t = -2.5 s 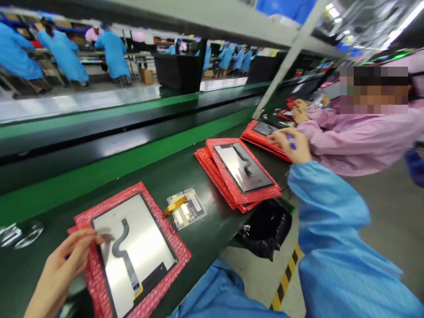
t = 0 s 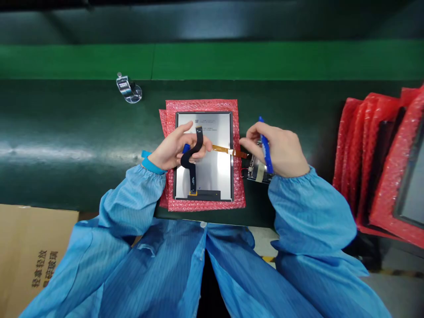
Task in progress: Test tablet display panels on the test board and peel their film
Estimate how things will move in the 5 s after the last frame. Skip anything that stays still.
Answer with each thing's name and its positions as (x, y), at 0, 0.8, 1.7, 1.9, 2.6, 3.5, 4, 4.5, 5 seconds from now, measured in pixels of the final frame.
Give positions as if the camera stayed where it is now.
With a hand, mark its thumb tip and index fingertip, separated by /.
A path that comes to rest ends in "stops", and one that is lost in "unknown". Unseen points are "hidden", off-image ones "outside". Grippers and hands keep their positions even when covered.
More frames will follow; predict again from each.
tablet display panel: (204, 157) (204, 157) (204, 157) (204, 157) (204, 157) (204, 157) (203, 157) (240, 152) (191, 113)
blue marker pen: (266, 147) (263, 156) (260, 161) (253, 163) (262, 162) (281, 148) (213, 195) (265, 232) (322, 176)
orange ribbon cable: (229, 151) (230, 149) (230, 152) (227, 153) (230, 152) (235, 141) stops
left hand: (197, 121)/(210, 148) (221, 149)/(216, 153) (217, 149)/(216, 152) (219, 153)/(220, 156) (218, 150)/(217, 154) (198, 130)/(196, 135) (188, 138)/(171, 152) (212, 138)/(208, 155) (149, 103)/(154, 106)
right hand: (237, 140)/(246, 140) (226, 149)/(244, 150) (225, 152)/(243, 154) (222, 157)/(238, 157) (223, 152)/(244, 155) (251, 145)/(257, 145) (199, 198)/(205, 163) (232, 200)/(248, 183) (302, 150)/(295, 145)

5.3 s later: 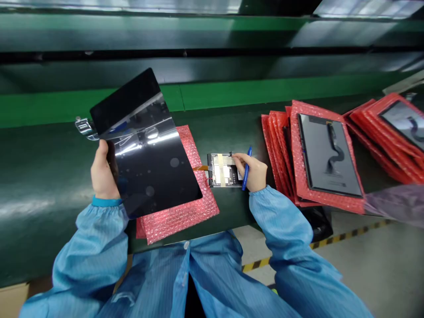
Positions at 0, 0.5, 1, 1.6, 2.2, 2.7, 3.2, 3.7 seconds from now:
tablet display panel: (146, 146) (166, 161) (172, 163) (173, 163) (174, 167) (178, 167) (183, 177) (188, 189)
blue marker pen: (247, 169) (245, 160) (214, 163) (219, 162) (221, 143) (236, 188) hidden hidden
clear protective film: (146, 146) (166, 161) (172, 163) (173, 163) (175, 167) (172, 167) hidden hidden
left hand: (105, 140)/(104, 137) (126, 144)/(141, 144) (137, 151)/(148, 150) (137, 153)/(147, 150) (138, 161)/(147, 162) (143, 167)/(155, 167) unknown
right hand: (235, 157)/(232, 157) (229, 142)/(223, 134) (196, 148)/(193, 131) (196, 145)/(198, 128) (195, 123)/(203, 140) (188, 174)/(207, 177) unknown

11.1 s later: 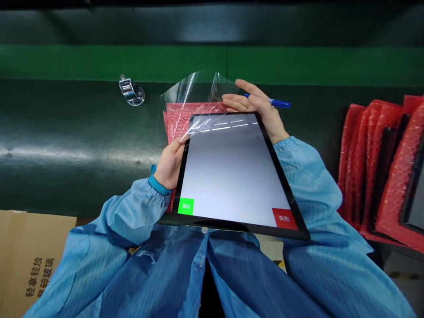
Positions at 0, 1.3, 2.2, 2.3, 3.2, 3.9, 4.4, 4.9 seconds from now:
tablet display panel: (230, 168) (225, 163) (222, 162) (219, 161) (224, 178) (217, 153) (216, 150) (213, 147)
blue marker pen: (268, 101) (302, 90) (287, 94) (299, 91) (305, 114) (397, 82) (229, 157) (333, 177)
clear protective film: (195, 104) (218, 87) (208, 98) (212, 102) (217, 114) (239, 148) (218, 150) (214, 147)
left hand: (190, 134)/(206, 128) (187, 135)/(197, 132) (186, 134)/(196, 131) (189, 136)/(201, 134) (202, 151)/(212, 152) (183, 132)/(195, 130) (180, 130)/(196, 128) (170, 136)/(175, 139)
right hand: (246, 94)/(238, 80) (275, 89)/(267, 50) (262, 89)/(253, 66) (267, 80)/(259, 67) (268, 128)/(258, 53) (375, 38)/(318, 36) (210, 176)/(202, 139) (303, 154)/(298, 142)

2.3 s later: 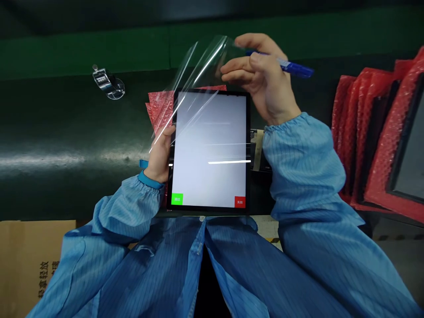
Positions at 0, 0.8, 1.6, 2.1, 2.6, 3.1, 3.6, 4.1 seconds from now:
tablet display panel: (209, 150) (216, 166) (207, 142) (205, 139) (201, 136) (195, 140) (193, 138) (188, 165)
blue marker pen: (282, 64) (282, 86) (377, 35) (216, 144) (319, 153) (294, 152) (304, 151) (258, 130)
clear protective film: (193, 87) (188, 95) (221, 132) (205, 138) (201, 136) (196, 139) (195, 138) hidden
left hand: (175, 127)/(187, 124) (189, 142)/(200, 142) (168, 123)/(180, 120) (164, 122)/(180, 118) (155, 128)/(160, 132) (156, 131)/(155, 136) (150, 126)/(152, 131) (173, 153)/(182, 139)
right hand: (247, 55)/(238, 42) (244, 105)/(224, 17) outside (199, 166)/(186, 128) (290, 132)/(284, 121) (283, 136)/(276, 135) (292, 132)/(283, 131) (235, 122)/(223, 124)

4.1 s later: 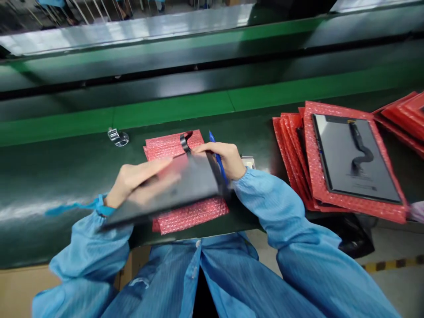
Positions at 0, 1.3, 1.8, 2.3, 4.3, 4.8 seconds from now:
tablet display panel: (176, 187) (185, 179) (185, 179) (185, 179) (179, 162) outside
blue marker pen: (218, 157) (223, 171) (214, 177) (220, 155) (228, 164) outside
red bubble wrap sleeve: (185, 183) (185, 183) (185, 183) (186, 179) (186, 154) (414, 156)
orange ribbon cable: hidden (206, 168) (200, 174) (227, 179) (229, 166) (229, 166)
left hand: (163, 178)/(169, 168) (181, 177)/(185, 156) (192, 175)/(191, 178) (150, 155)/(148, 169) unknown
right hand: (202, 154)/(196, 156) (202, 169)/(211, 165) (199, 174)/(206, 173) (207, 150)/(214, 151) (200, 162)/(224, 160) outside

